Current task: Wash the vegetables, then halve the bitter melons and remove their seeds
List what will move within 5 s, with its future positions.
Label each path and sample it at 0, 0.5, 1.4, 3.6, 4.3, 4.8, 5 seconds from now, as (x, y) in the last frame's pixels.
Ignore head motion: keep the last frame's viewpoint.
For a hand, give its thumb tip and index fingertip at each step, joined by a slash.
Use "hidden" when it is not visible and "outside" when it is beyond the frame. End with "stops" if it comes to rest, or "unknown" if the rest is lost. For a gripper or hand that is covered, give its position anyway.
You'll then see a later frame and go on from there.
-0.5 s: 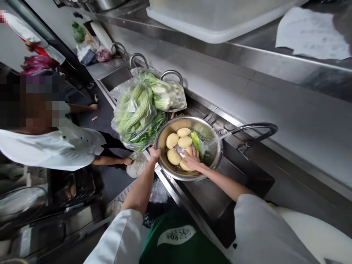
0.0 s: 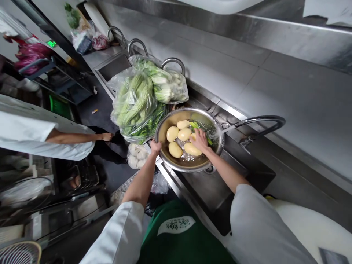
stainless steel bowl: (189, 139) (188, 139) hidden (193, 132) stops
green vegetable stalks: (199, 132) (198, 137) (206, 127) stops
right hand: (190, 138)/(194, 129) (197, 133)/(200, 135) unknown

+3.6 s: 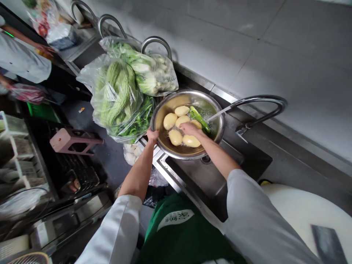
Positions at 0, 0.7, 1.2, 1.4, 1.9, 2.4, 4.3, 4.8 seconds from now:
right hand: (182, 128)/(182, 126) (186, 134)/(190, 125) (187, 134)/(190, 126) (186, 134)/(190, 127) (186, 132)/(190, 126) (186, 136)/(190, 125) (217, 127)/(220, 124) (219, 127)/(223, 122)

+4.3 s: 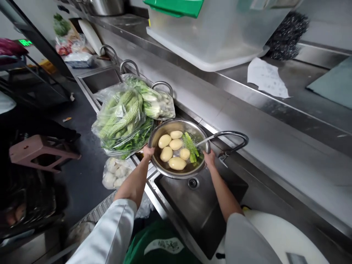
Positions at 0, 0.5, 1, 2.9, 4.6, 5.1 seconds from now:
right hand: (203, 150)/(205, 149) (205, 150)/(208, 147) (172, 152)/(174, 142) (202, 143)/(205, 141) (178, 158)/(178, 148) (172, 149)/(174, 142)

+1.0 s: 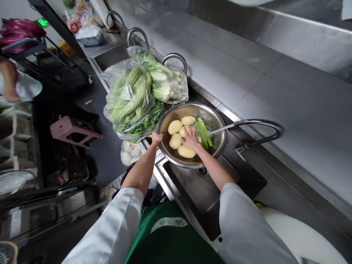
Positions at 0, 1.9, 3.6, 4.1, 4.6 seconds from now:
right hand: (182, 140)/(184, 129) (217, 132)/(221, 129) (187, 147)/(189, 136) (182, 137)/(184, 129) (188, 145)/(186, 139)

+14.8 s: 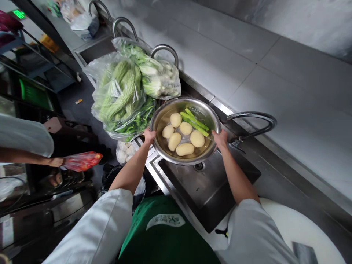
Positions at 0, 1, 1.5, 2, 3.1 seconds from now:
left hand: (156, 132)/(154, 129) (158, 134)/(157, 133) (159, 135)/(158, 134) (162, 134)/(160, 133) (163, 134)/(161, 134)
right hand: (212, 131)/(214, 130) (213, 134)/(216, 137) (214, 135)/(216, 138) (211, 136)/(222, 135) (207, 137)/(224, 130)

